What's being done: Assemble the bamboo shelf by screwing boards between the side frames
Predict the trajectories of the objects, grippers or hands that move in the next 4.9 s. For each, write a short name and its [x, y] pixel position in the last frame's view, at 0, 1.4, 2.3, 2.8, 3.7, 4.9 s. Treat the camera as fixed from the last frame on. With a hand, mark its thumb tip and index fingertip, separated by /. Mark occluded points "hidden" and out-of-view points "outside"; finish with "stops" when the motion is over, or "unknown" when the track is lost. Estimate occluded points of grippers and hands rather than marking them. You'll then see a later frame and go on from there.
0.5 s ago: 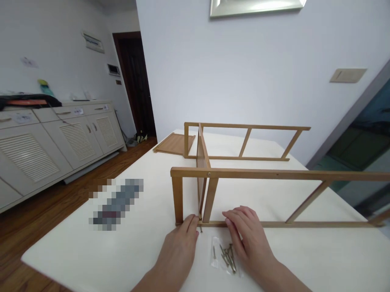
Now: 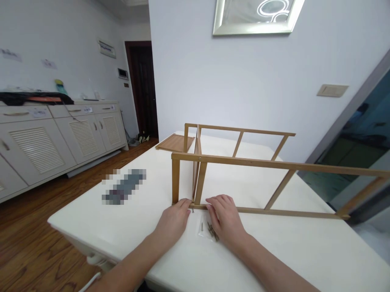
right hand: [209, 206]/[204, 204] [198, 213]/[198, 213] [194, 211]/[196, 214] [195, 211]/[197, 213] [201, 209]/[200, 213] [198, 211]/[200, 208]

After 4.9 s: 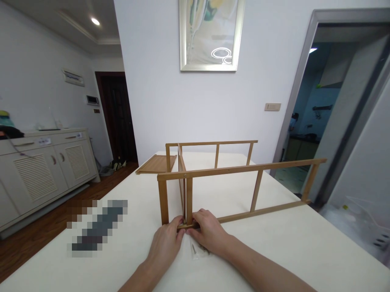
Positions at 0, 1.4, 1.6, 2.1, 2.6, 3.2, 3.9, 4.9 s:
small metal hex key: [237, 252] [237, 252] [237, 252] [237, 252] [237, 252] [237, 252] [233, 247] [237, 243]
left hand: [180, 228]/[183, 218] [180, 226]/[184, 219] [179, 225]/[183, 219] [177, 221]/[183, 216] [170, 213]/[165, 208] [172, 217]/[170, 218] [166, 221]/[158, 213] [185, 228]/[186, 237]
right hand: [189, 230]/[192, 226] [202, 223]/[196, 219] [204, 223]/[197, 222] [202, 219]/[197, 219] [204, 218]/[200, 215] [208, 217]/[207, 217] [236, 249]/[232, 247] [244, 255]/[239, 262]

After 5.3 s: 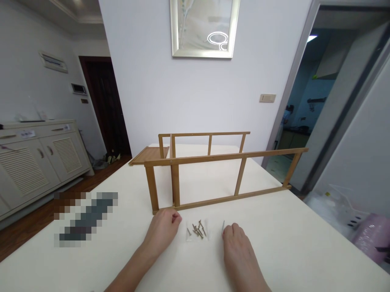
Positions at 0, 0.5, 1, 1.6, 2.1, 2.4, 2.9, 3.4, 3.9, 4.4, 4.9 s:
small metal hex key: [223, 227] [182, 219] [172, 216] [171, 214] [172, 214] [172, 214] [172, 215] [174, 220] [172, 218] [173, 225] [171, 217]
left hand: [178, 216]/[181, 223] [188, 221]/[187, 230] [172, 216]/[172, 221] [168, 220]/[171, 224] [168, 220]/[170, 223] [168, 221]/[170, 223] [168, 219]/[170, 223] [172, 217]/[175, 218] [178, 220]/[178, 218] [176, 222]/[178, 228] [168, 222]/[171, 224]
right hand: [236, 244]/[225, 242] [193, 229]/[185, 236] [212, 206]/[207, 208] [214, 205]/[211, 208] [212, 206]/[208, 208] [196, 201]/[194, 203] [191, 199]/[189, 201] stops

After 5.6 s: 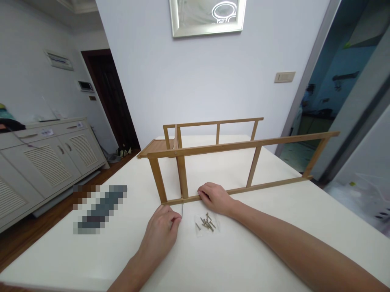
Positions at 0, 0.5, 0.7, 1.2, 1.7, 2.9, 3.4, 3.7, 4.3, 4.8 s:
right hand: [201, 192]/[198, 194] [201, 192]/[198, 194] [201, 192]/[199, 194] [200, 192]/[198, 194] [200, 192]/[198, 194] [198, 197]/[194, 197] [199, 198]/[189, 198] [199, 198]/[189, 198] [196, 190]/[190, 189] [186, 143]/[184, 135]

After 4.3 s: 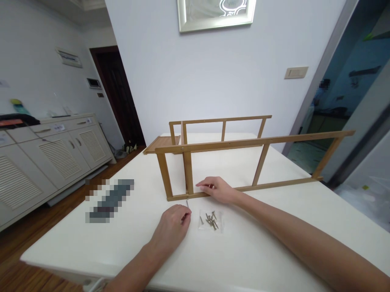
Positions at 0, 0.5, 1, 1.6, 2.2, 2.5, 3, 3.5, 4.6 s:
slatted bamboo shelf board: [184, 157] [184, 157] [184, 156] [184, 157] [182, 157] [182, 157] [180, 157] [171, 156] [182, 156]
left hand: [186, 211]/[191, 214] [185, 211]/[192, 214] [184, 210]/[191, 214] [184, 210]/[191, 215] [180, 210]/[187, 214] [179, 210]/[186, 212] [179, 209]/[186, 211] [178, 210]/[185, 211] [179, 208]/[181, 209]
right hand: [201, 186]/[195, 185] [192, 139]/[190, 132] [184, 169]/[186, 171] [193, 183]/[190, 185] [187, 146]/[183, 133] [188, 158]/[185, 136] [190, 184]/[185, 151] [175, 164]/[171, 136] [175, 150]/[175, 142]

